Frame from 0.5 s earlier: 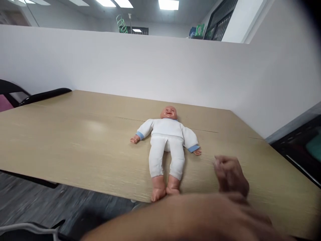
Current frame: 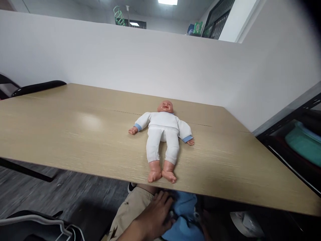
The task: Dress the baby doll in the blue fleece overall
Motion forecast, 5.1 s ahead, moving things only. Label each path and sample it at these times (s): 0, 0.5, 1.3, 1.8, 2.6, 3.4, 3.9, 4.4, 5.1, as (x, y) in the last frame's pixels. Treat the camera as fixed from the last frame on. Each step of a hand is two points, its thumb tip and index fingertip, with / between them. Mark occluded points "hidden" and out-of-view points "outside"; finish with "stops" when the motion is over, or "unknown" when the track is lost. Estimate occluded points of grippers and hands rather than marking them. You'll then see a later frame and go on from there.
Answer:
blue fleece overall: (184, 218) (183, 217) (173, 201) (176, 144) (172, 122) (170, 126) (171, 120) (174, 133) (168, 145)
left hand: (176, 226)/(177, 204) (168, 218)/(164, 223) (172, 223)/(171, 186) (175, 134)/(173, 130) (158, 116)/(160, 116) (164, 116)/(160, 121) (159, 118)/(156, 121) (168, 127)/(168, 134) (162, 139)/(162, 136)

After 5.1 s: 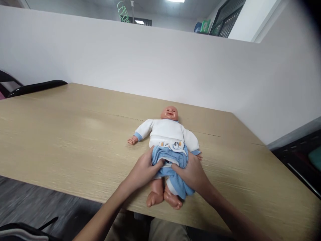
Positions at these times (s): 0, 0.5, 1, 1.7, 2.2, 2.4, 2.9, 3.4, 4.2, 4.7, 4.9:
baby doll: (168, 137) (167, 127) stops
blue fleece overall: (172, 164) (172, 154) (164, 176) (166, 166) (170, 166) (172, 167) (175, 168) (177, 165) (178, 165) (178, 160) (176, 157)
left hand: (165, 157)/(166, 152) (163, 149)/(163, 144) (152, 172)/(153, 167) (150, 159)/(151, 151) (155, 158)/(158, 144) (156, 155)/(157, 140) (178, 146)/(174, 131) (182, 159)/(182, 151) (172, 165)/(174, 163) (171, 165)/(171, 162) (173, 161)/(174, 160)
right hand: (174, 162)/(173, 154) (172, 149)/(175, 148) (164, 176)/(162, 168) (164, 168)/(162, 161) (177, 166)/(171, 144) (184, 158)/(175, 147) (186, 157)/(179, 146) unknown

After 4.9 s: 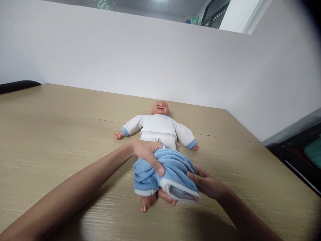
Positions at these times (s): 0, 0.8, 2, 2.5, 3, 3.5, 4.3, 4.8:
baby doll: (159, 133) (159, 133) (159, 133) (158, 135) (157, 137) (157, 137) (156, 143) (157, 143)
blue fleece overall: (166, 173) (165, 169) (167, 191) (169, 179) (162, 176) (161, 165) (155, 165) (156, 162)
left hand: (161, 181)/(164, 175) (170, 179)/(172, 169) (162, 193)/(174, 169) (165, 187)/(176, 166) (155, 183)/(160, 162) (148, 151)/(145, 148) (140, 137)/(138, 132) (144, 136)/(140, 139)
right hand: (186, 177)/(173, 176) (180, 161)/(177, 157) (179, 199)/(176, 192) (182, 190)/(190, 176) (183, 187)/(183, 175) (178, 149)/(177, 146) (178, 150)/(177, 154) (174, 141)/(173, 146)

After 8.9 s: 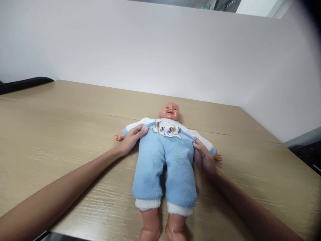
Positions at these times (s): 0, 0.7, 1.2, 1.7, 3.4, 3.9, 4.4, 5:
left hand: (150, 128)/(149, 133) (144, 124)/(143, 126) (142, 125)/(143, 126) (140, 129)/(140, 127) (148, 118)/(146, 121) unknown
right hand: (192, 136)/(187, 140) (179, 121)/(181, 127) (143, 125)/(137, 124) (148, 116)/(143, 112) (155, 122)/(161, 123) (159, 119)/(162, 119) (163, 117)/(167, 117) (202, 154)/(203, 141)

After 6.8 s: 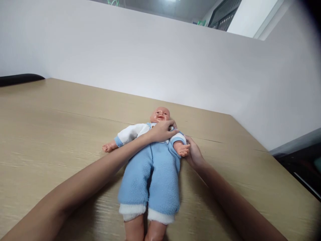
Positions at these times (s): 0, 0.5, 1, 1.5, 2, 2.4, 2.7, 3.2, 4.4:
left hand: (178, 131)/(175, 131) (174, 127)/(174, 126) (170, 129)/(175, 127) (172, 130)/(176, 129) (174, 130)/(170, 126) (143, 136)/(141, 138) (141, 138)/(137, 142) (141, 136)/(139, 141) (180, 141)/(176, 141)

